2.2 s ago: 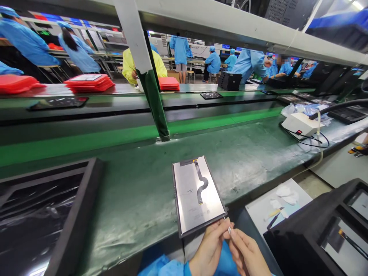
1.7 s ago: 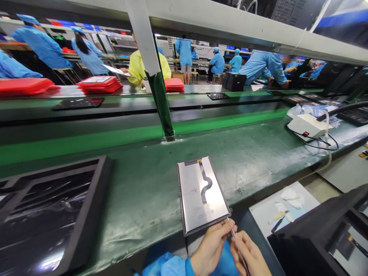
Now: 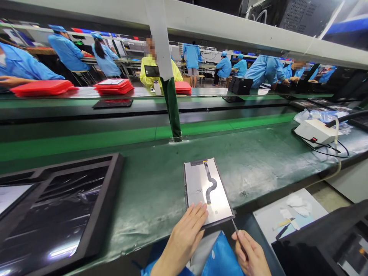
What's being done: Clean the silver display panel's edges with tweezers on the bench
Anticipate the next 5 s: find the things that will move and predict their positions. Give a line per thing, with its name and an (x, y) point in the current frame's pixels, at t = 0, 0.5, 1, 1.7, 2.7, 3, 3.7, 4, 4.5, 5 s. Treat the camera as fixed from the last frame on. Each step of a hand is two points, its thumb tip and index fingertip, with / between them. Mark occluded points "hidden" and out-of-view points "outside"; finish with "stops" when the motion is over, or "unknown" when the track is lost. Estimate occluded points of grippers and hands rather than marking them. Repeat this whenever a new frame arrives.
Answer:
metal tweezers: (237, 233) (240, 233) (243, 231) (245, 228) (248, 228) (248, 228) (239, 232) (236, 232) stops
right hand: (240, 230)/(231, 239) (242, 229)/(234, 237) (244, 227)/(236, 237) (247, 225)/(239, 234) (250, 224)/(242, 233) (250, 223)/(243, 233) (240, 229)/(233, 237) (237, 228)/(235, 241) (236, 228)/(231, 237) (236, 230)/(233, 238)

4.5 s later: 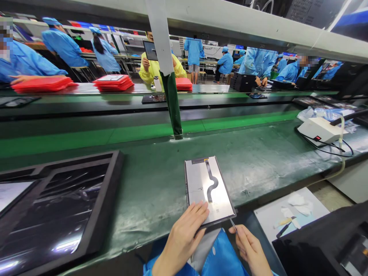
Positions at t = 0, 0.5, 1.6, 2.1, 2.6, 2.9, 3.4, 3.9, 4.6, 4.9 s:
metal tweezers: (236, 230) (235, 229) (232, 230) (232, 231) (230, 226) (232, 230) (232, 230) (237, 231) (247, 228) (252, 226)
left hand: (202, 224)/(211, 209) (202, 223)/(212, 210) (200, 223)/(210, 211) (201, 224)/(210, 212) (201, 224)/(210, 211) (199, 222)/(206, 204) (198, 221)/(206, 203) (198, 221)/(204, 203) (195, 222)/(205, 203) (194, 222)/(205, 203)
right hand: (238, 227)/(232, 235) (237, 229)/(234, 237) (236, 228)/(228, 237) (234, 227)/(227, 235) (234, 228)/(227, 235) (235, 227)/(226, 236) (236, 226)/(226, 235) (238, 225)/(230, 234) (249, 220)/(239, 230) (254, 219)/(245, 226)

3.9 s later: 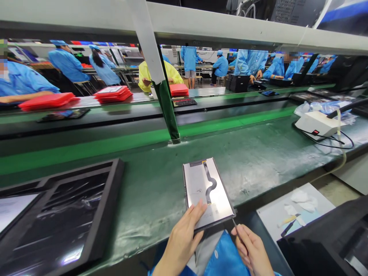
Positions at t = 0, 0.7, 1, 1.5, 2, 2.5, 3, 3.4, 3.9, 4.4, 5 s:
metal tweezers: (237, 231) (247, 227) (252, 225) (264, 220) (277, 216) (288, 209) (287, 208) (235, 202) (220, 228) stops
left hand: (197, 224)/(202, 204) (196, 225)/(204, 205) (195, 225)/(204, 205) (194, 226)/(204, 205) (194, 226)/(203, 204) (193, 226)/(203, 205) (211, 236)/(210, 209) (207, 219)/(213, 225) (212, 211)/(216, 217) (214, 217)/(221, 222) (213, 216)/(218, 218)
right hand: (238, 224)/(231, 235) (247, 219)/(240, 230) (253, 218)/(245, 226) (262, 213)/(257, 221) (275, 208)/(269, 215) (287, 200)/(280, 206) (284, 201)/(276, 205) (235, 202)/(233, 208) (220, 230)/(223, 241) (223, 230)/(223, 243) (222, 230)/(221, 241)

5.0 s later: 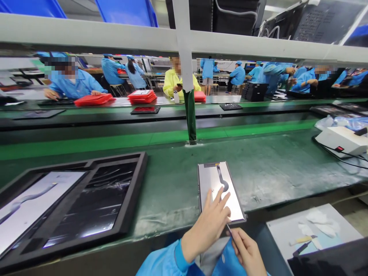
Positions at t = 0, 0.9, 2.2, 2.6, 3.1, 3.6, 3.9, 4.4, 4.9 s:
metal tweezers: (230, 231) (240, 228) (267, 215) (274, 210) (279, 207) (284, 205) (287, 204) (292, 202) (295, 201)
left hand: (224, 216)/(228, 219) (195, 222)/(212, 205) (199, 222)/(214, 206) stops
right hand: (232, 231)/(229, 242) (243, 228)/(235, 236) (268, 215)/(261, 220) (275, 212)/(268, 215) (279, 207)/(274, 213) (284, 204)/(277, 209) (287, 204)/(280, 207) (292, 203)/(286, 206) (295, 201)/(290, 206)

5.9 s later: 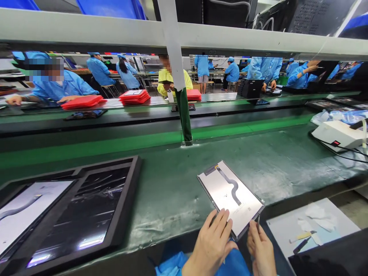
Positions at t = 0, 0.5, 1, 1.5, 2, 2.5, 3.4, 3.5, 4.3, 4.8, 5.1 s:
silver display panel: (230, 195) (226, 193) (210, 204) (214, 203) stops
metal tweezers: (258, 223) (264, 210) (242, 184) (258, 196) (240, 247) (251, 245) (250, 223) (250, 223) (249, 225) (249, 227) (256, 227)
left hand: (239, 245)/(233, 222) (200, 208)/(207, 192) (190, 229)/(207, 211) (212, 228)/(212, 210) (226, 239)/(229, 247) (201, 212)/(205, 221) (214, 221)/(219, 220) (215, 222)/(218, 224) (214, 222)/(219, 207) stops
right hand: (250, 220)/(247, 225) (252, 206)/(254, 213) (237, 186)/(240, 191) (261, 200)/(259, 202) (247, 254)/(241, 255) (257, 250)/(252, 254) (255, 228)/(250, 231) (255, 228)/(250, 231) (252, 222)/(249, 233) (253, 225)/(249, 237) (259, 223)/(254, 235)

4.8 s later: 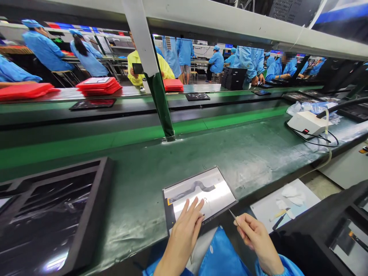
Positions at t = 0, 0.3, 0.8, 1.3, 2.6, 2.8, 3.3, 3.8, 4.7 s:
metal tweezers: (234, 217) (240, 216) (252, 211) (262, 201) (265, 192) (246, 194) (223, 218) (226, 220) (225, 215)
left hand: (200, 218)/(205, 203) (200, 218)/(205, 203) (200, 218)/(206, 204) (199, 217)/(204, 202) (203, 209)/(209, 207) (225, 207)/(225, 211) (222, 200)/(224, 206) (211, 211)/(215, 220) (222, 206)/(224, 212)
right hand: (238, 215)/(234, 226) (243, 212)/(239, 223) (252, 206)/(248, 215) (262, 198)/(261, 208) (267, 190)/(264, 200) (249, 189)/(247, 202) (227, 218)/(230, 231) (226, 214)/(223, 225) (226, 216)/(224, 224)

